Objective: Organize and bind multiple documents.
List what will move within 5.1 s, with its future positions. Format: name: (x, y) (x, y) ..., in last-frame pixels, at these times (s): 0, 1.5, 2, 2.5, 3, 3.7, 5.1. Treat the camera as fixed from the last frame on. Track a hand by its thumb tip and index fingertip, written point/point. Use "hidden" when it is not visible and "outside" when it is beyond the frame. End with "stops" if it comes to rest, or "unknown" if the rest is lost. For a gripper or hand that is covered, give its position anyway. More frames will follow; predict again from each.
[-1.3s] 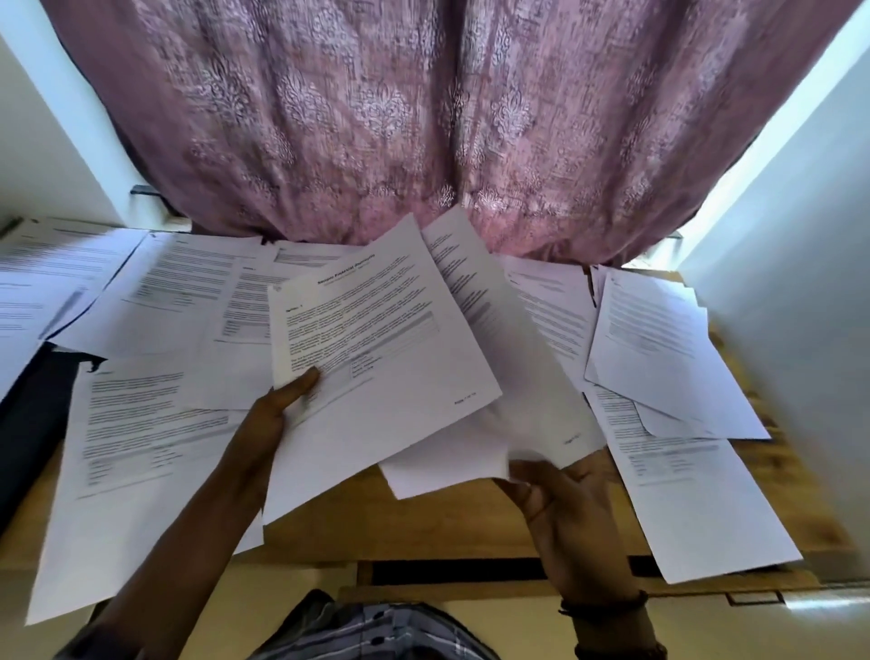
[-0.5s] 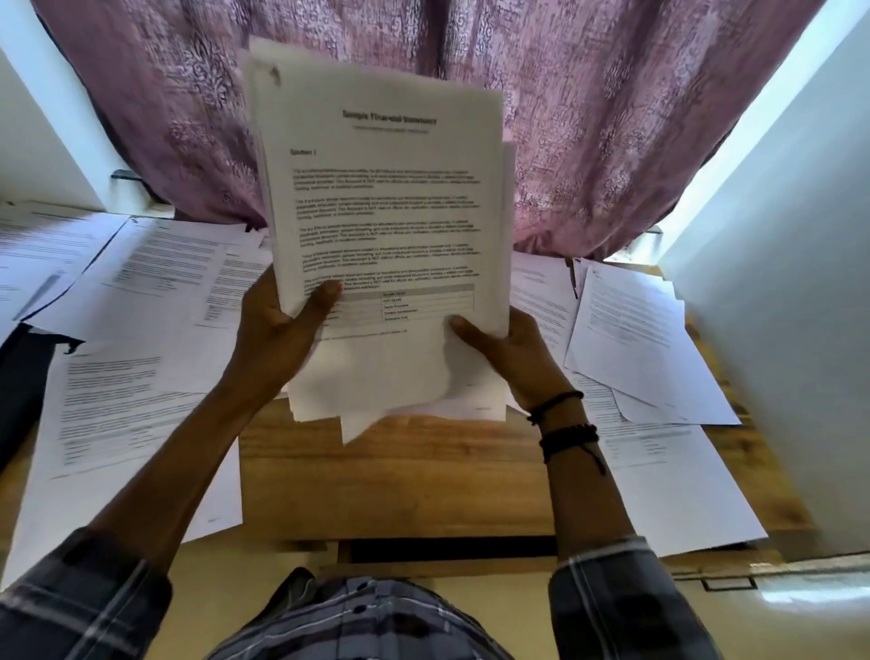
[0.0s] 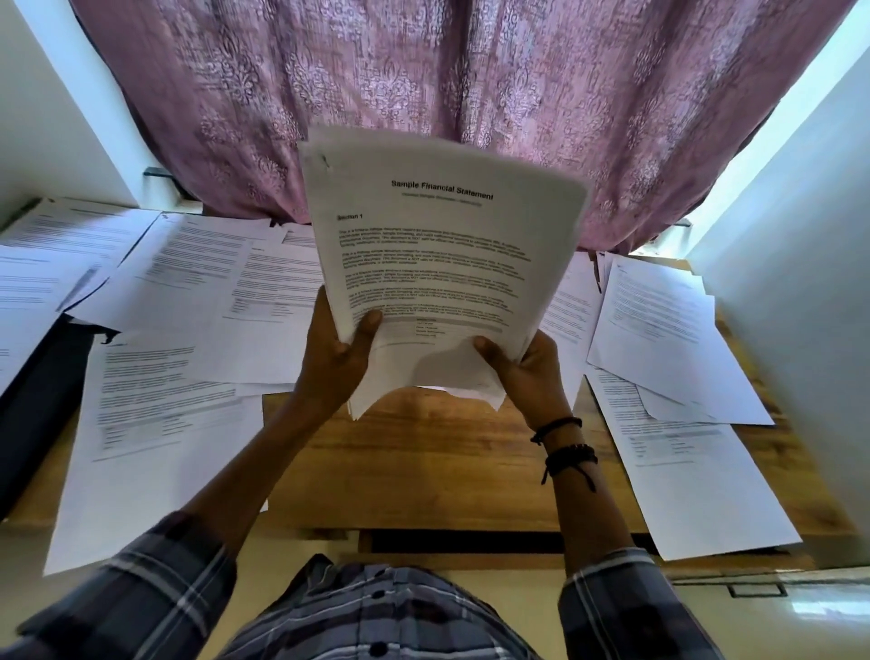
financial statement paper stack: (432, 272) (548, 386) (453, 344) (440, 319) (397, 266) (418, 322) (419, 320)
printed paper sheet: (691, 465) (695, 478) (700, 410) (564, 294) (522, 317) hidden hidden
left hand: (378, 313)/(356, 278) (535, 386)/(518, 368) (440, 342)/(446, 356) (400, 322)/(412, 313) (357, 290)/(355, 255) (351, 324)/(346, 301) (355, 330)/(355, 309)
right hand: (478, 342)/(487, 317) (739, 514)/(780, 556) (768, 476)/(790, 455) (539, 362)/(555, 337) (545, 318)/(520, 311) (447, 369)/(461, 334) (444, 384)/(455, 360)

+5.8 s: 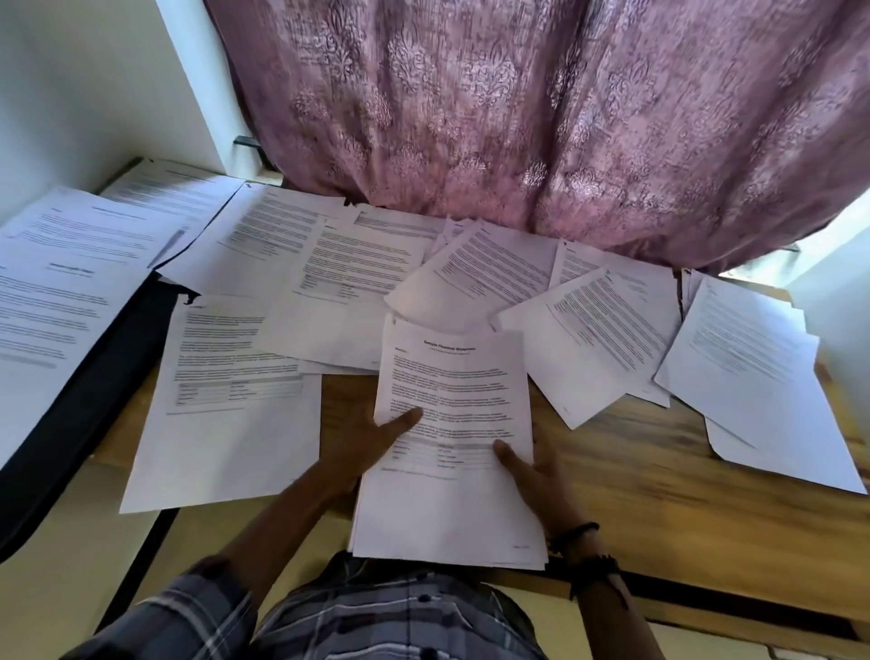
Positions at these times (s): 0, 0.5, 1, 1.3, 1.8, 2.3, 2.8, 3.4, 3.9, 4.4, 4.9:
financial statement paper stack: (451, 435) (480, 437) (485, 389) (485, 389) (485, 389) (485, 389) (485, 389) (485, 389) (479, 441) (472, 441) (496, 347)
health report papers: (41, 333) (41, 333) (41, 333) outside outside (17, 293) (48, 314) (96, 326) stops
blue and silver stapler: hidden hidden hidden hidden hidden outside outside (208, 358) (350, 387) (353, 408) (353, 408)
left hand: (417, 414)/(415, 401) (381, 393)/(365, 372) (82, 334)/(26, 321) outside outside outside outside (214, 369)/(197, 375) (352, 406)/(335, 409) (441, 391)/(410, 386) (450, 324)/(449, 304)
right hand: (498, 442)/(500, 420) (520, 439)/(542, 428) (230, 376)/(266, 319) (89, 356)/(141, 327) (89, 299)/(130, 293) (151, 309)/(167, 290) (133, 317)/(186, 293) (328, 365)/(351, 349) (535, 441)/(554, 437) (525, 425)/(533, 437) (538, 371)/(548, 350)

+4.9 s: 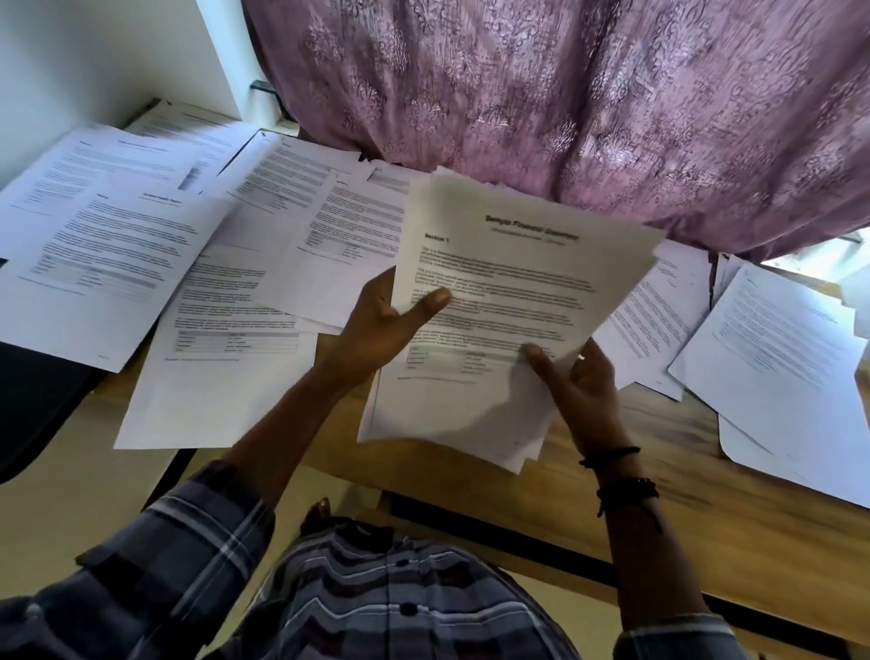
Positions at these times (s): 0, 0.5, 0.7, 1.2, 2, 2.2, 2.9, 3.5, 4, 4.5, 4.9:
financial statement paper stack: (496, 320) (508, 306) (503, 296) (507, 355) (512, 370) (504, 392) (531, 357) (497, 376) (537, 353) (540, 353) (539, 366)
left hand: (442, 290)/(444, 269) (442, 308)/(445, 285) (439, 306)/(441, 283) (393, 296)/(398, 296) (394, 284)/(402, 291) (436, 327)/(443, 321) (437, 343)/(433, 323) (437, 362)/(430, 345) (443, 348)/(438, 325) (448, 354)/(444, 332) (443, 363)/(437, 335)
right hand: (534, 348)/(549, 328) (517, 375)/(537, 347) (518, 370)/(535, 347) (571, 392)/(563, 362) (590, 386)/(575, 356) (579, 377)/(572, 350) (595, 423)/(602, 412) (573, 407)/(578, 378) (596, 425)/(606, 400) (589, 425)/(607, 401) (580, 431)/(602, 409)

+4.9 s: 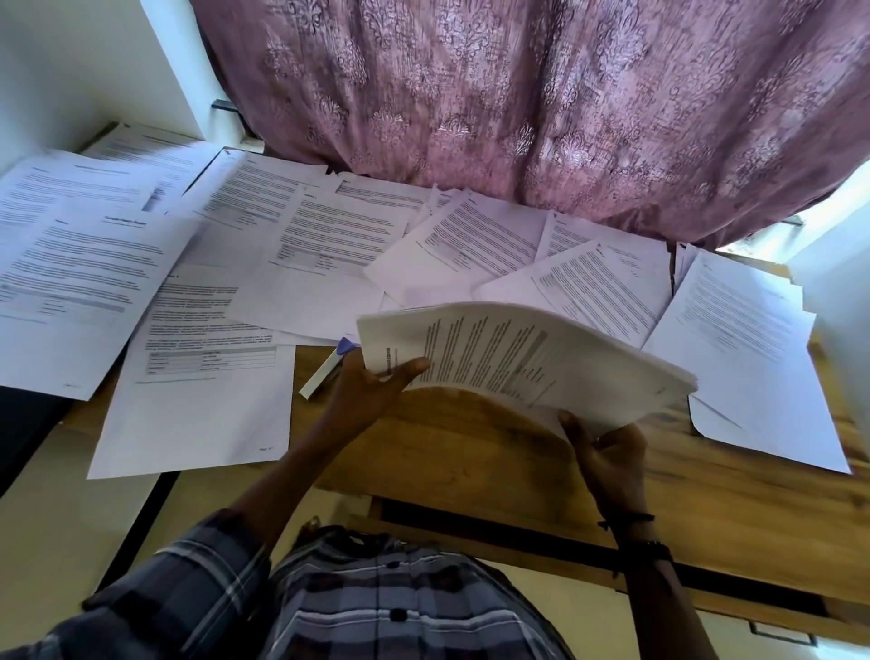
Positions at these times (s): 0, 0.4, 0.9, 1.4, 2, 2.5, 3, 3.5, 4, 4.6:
financial statement paper stack: (517, 361) (488, 345) (489, 386) (485, 391) (480, 391) (479, 385) (473, 384) (468, 383) (465, 387) (461, 383)
blue and silver stapler: (326, 370) (326, 370) (326, 370) (326, 370) (356, 324) (430, 500) (404, 486) (402, 476) (404, 464) (402, 471)
left hand: (422, 363)/(415, 336) (419, 362)/(409, 344) (392, 424)/(386, 416) (389, 435)/(386, 425) (390, 439)/(385, 429) (396, 437)/(389, 427) (400, 437)/(391, 426) (401, 435)/(392, 423) (402, 438)/(395, 428) (420, 417)/(414, 436)
right hand: (560, 420)/(578, 396) (570, 406)/(578, 376) (563, 423)/(572, 397) (366, 359)/(389, 365) (367, 321)/(380, 340) (424, 455)/(420, 477) (421, 455)/(408, 462) (415, 442)/(396, 452) (416, 425)/(397, 431) (409, 422)/(398, 433)

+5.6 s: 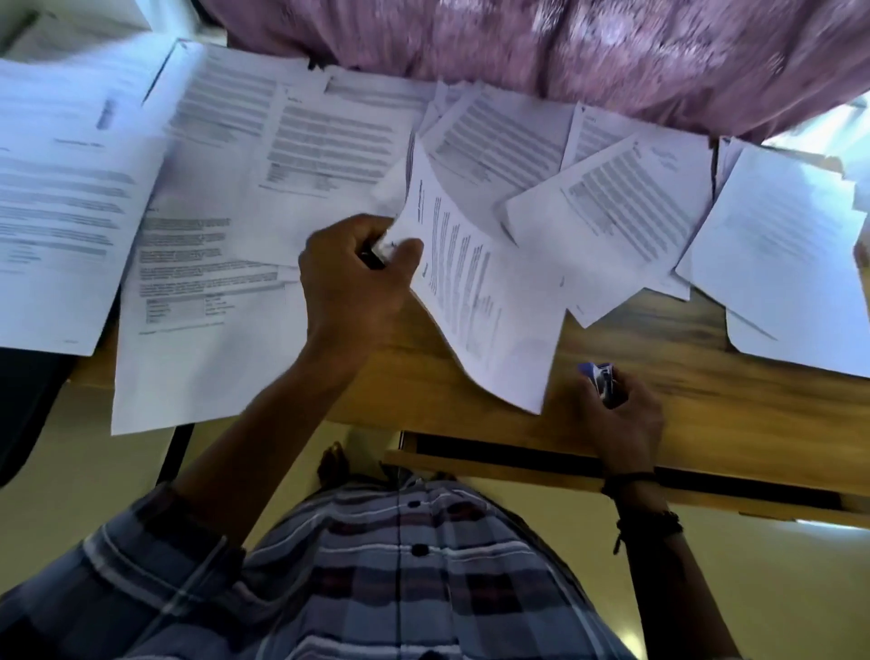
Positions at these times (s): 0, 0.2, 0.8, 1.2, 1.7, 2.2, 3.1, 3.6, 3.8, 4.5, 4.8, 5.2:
financial statement paper stack: (478, 293) (473, 245) (442, 128) (349, 139) (189, 197) outside outside stops
health report papers: (61, 238) (61, 238) (61, 238) (61, 238) (61, 238) (61, 238) (45, 212) (104, 178) (146, 156) (281, 220) (299, 201) (304, 199)
blue and silver stapler: (602, 384) (592, 362) stops
left hand: (417, 238)/(408, 231) (436, 137)/(419, 124) outside outside (24, 193)/(29, 181) outside outside outside (27, 152)/(85, 200) (218, 177)/(216, 168) (187, 106)/(169, 110) (208, 137)/(150, 103)
right hand: (582, 375)/(590, 383) (570, 356)/(585, 362) (518, 224)/(553, 178) (418, 200)/(407, 185) (234, 218)/(224, 196) outside (103, 234)/(129, 224) (133, 144)/(131, 88) (171, 107)/(178, 46) (345, 214)/(359, 193) (359, 202)/(380, 190) (363, 199)/(381, 188)

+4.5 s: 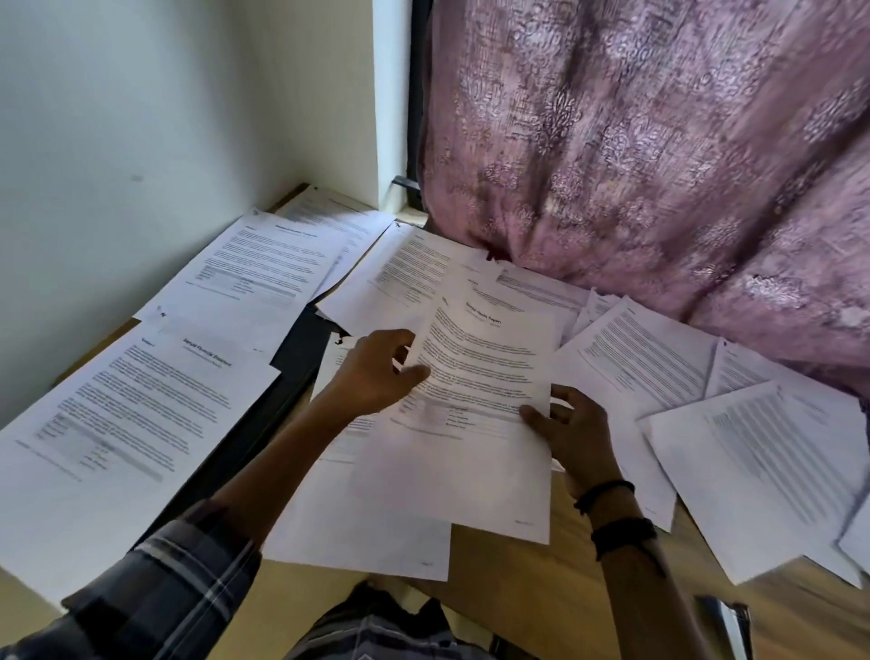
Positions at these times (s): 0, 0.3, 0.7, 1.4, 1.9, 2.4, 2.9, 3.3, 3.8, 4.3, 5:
health report papers: (469, 401) (479, 380) (475, 369) (467, 365) (499, 350) (541, 370) (551, 424) (607, 389) (605, 429) (617, 449) (641, 414)
printed paper sheet: (401, 279) (401, 279) (413, 283) (412, 281) (395, 209) (452, 306) hidden hidden hidden hidden hidden
printed paper sheet: (493, 343) (493, 343) (493, 343) (493, 343) (493, 343) (493, 343) (493, 343) (493, 343) (493, 343) (488, 354) (520, 350)
left hand: (434, 358)/(428, 346) (414, 289)/(394, 284) (400, 295)/(366, 262) (397, 290)/(364, 262) (398, 209)/(401, 210) (452, 314)/(477, 317) (501, 379)/(503, 364) (509, 375)/(514, 348) (516, 359)/(492, 340) (462, 349)/(433, 324) (517, 384)/(524, 364)
right hand: (522, 408)/(534, 390) (536, 401)/(547, 387) (533, 394)/(544, 381) (531, 382)/(540, 376) (565, 385)/(565, 365) (606, 396)/(595, 372) (618, 417)/(641, 400) (612, 423)/(631, 404) (630, 466)/(641, 448) (642, 479)/(648, 462) (668, 466)/(665, 432)

